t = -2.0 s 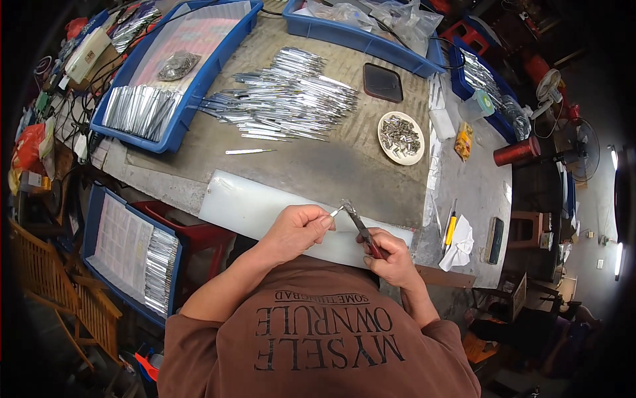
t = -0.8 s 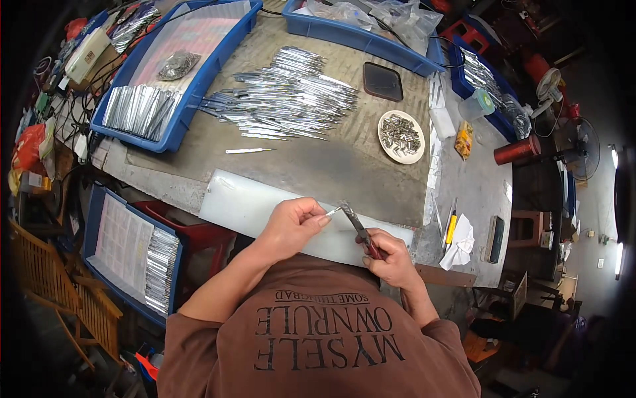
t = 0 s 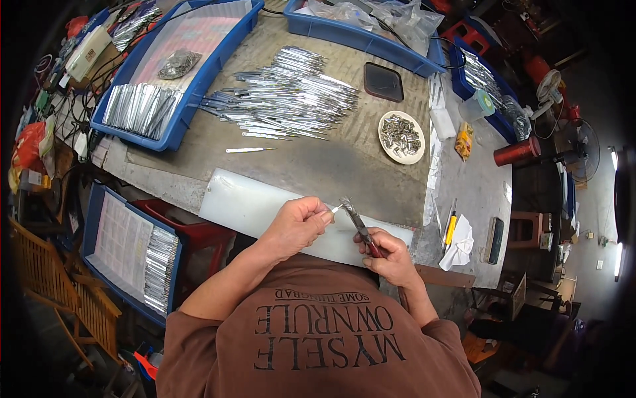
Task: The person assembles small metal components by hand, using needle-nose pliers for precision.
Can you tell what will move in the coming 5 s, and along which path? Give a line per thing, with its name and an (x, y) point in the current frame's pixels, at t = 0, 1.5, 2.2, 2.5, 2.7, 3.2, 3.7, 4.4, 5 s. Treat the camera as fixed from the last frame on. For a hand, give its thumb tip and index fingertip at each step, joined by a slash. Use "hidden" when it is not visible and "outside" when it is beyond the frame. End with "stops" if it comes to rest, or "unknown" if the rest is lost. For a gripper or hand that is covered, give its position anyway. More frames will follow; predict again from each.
red-handled pliers: (361, 228) (360, 234) (363, 227) (377, 217) (389, 202) (383, 197) stops
slim silver metal handle: (331, 213) (328, 221) (335, 211) (325, 199) (329, 205) (342, 222) (348, 230) (352, 230) (160, 216)
left hand: (332, 213)/(330, 221) (331, 227)/(331, 235) (335, 216)/(334, 221) (325, 206)/(326, 210) (328, 211)/(328, 214) (340, 228)/(337, 229) (344, 236)/(342, 235) (347, 235)/(341, 236) (159, 224)/(158, 217)
right hand: (367, 262)/(364, 250) (369, 265)/(377, 254) (368, 259)/(374, 250) (376, 249)/(386, 243) (385, 228)/(393, 220) (377, 216)/(376, 211) (365, 221)/(370, 219) (361, 222)/(362, 223) (361, 210)/(360, 206)

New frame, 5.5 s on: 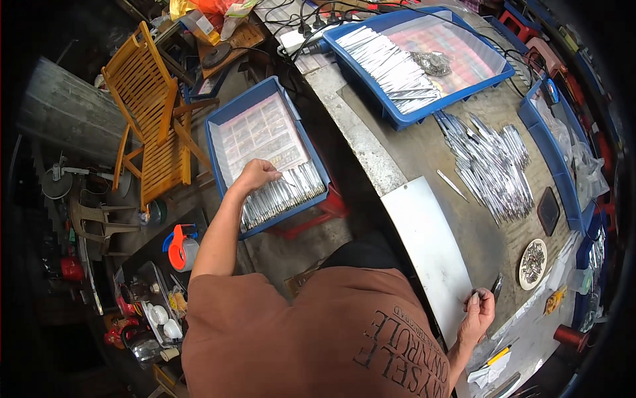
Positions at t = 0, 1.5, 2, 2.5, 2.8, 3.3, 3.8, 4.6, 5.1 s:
slim silver metal handle: (452, 185) (452, 185) (452, 185) (453, 188) (464, 204) (456, 263) (460, 276) (467, 288) (466, 295)
left hand: (280, 176)/(274, 177) (289, 153)/(285, 151) (439, 185)/(448, 175) (445, 185)/(448, 180) (453, 201)/(452, 198) (448, 258)/(444, 259) (453, 271)/(449, 272) (460, 285)/(461, 284) (459, 291)/(461, 287)
right hand: (475, 293)/(476, 291) (464, 299)/(463, 296) (460, 303)/(461, 301) (462, 308)/(463, 304) (506, 300)/(506, 299) (514, 274)/(517, 275) (511, 279)/(517, 280) (484, 305)/(487, 299) (477, 306)/(479, 302)

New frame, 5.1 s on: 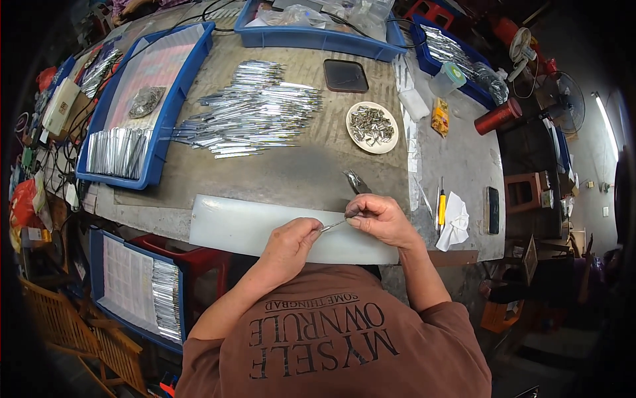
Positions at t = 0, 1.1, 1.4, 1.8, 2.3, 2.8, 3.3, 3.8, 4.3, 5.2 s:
small metal clip: (349, 218) (345, 224) (337, 228) (336, 233) (336, 232) (336, 232) (335, 231) (334, 232) (336, 234) (336, 228)
left hand: (318, 232)/(318, 226) (322, 236)/(323, 235) (326, 239)/(335, 239) (329, 240)/(338, 243) (331, 237)/(337, 247) (330, 234)/(335, 245) (328, 236)/(333, 245) (330, 237)/(333, 243) (330, 241)/(335, 249) (322, 238)/(325, 244)
right hand: (351, 221)/(350, 215) (343, 233)/(338, 216) (340, 229)/(339, 224) (341, 231)/(343, 228) (340, 230)/(342, 227) (341, 227)/(342, 226) (338, 227)/(337, 226) (340, 227)/(340, 229) (342, 231)/(343, 232) (372, 219)/(382, 201)

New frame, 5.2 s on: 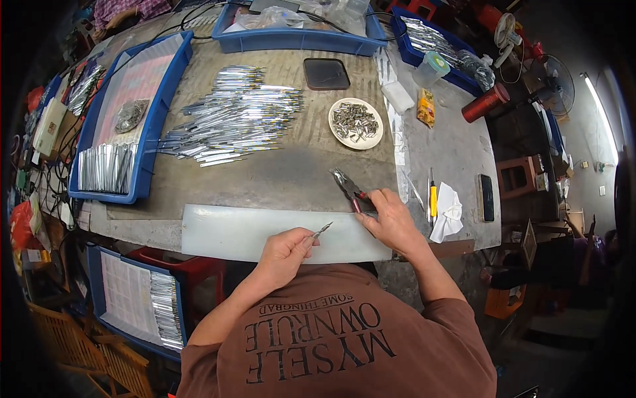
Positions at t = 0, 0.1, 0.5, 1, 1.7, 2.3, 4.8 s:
red-handled pliers: (356, 194) (355, 193) (355, 194) (355, 193) (364, 188) (349, 202) (357, 213)
slim silver metal handle: (316, 235) (315, 235) (314, 235) (315, 236) (310, 230) hidden (313, 214)
small metal clip: (325, 228) (324, 228) (322, 228) (323, 230) (318, 223) hidden (324, 204)
right hand: (362, 216)/(371, 198) (360, 212)/(370, 197) (363, 217)/(372, 196) (373, 220)/(369, 196) (382, 226)/(373, 206) (377, 239)/(365, 230) (370, 250)/(358, 237)

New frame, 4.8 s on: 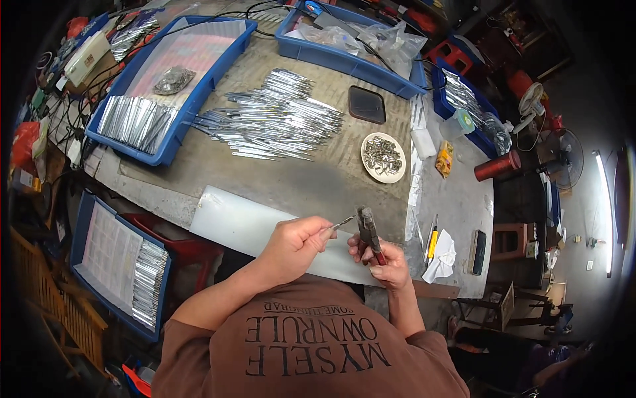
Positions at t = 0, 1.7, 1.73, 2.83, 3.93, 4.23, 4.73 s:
red-handled pliers: (370, 237) (358, 237) (358, 237) (356, 237) (351, 240) stops
slim silver metal handle: (335, 227) (328, 225) (328, 224) (322, 221) stops
small metal clip: (347, 220) (340, 217) (340, 217) (335, 214) (332, 217) stops
left hand: (329, 231)/(334, 235) (326, 231)/(324, 232) (326, 230)/(323, 231) (320, 226)/(319, 222) (322, 234)/(320, 237) (318, 228)/(313, 224) (320, 229)/(316, 231)
right hand: (374, 272)/(365, 258) (362, 269)/(362, 260) (362, 269)/(362, 259) (357, 265)/(357, 255) (354, 269)/(357, 260) stops

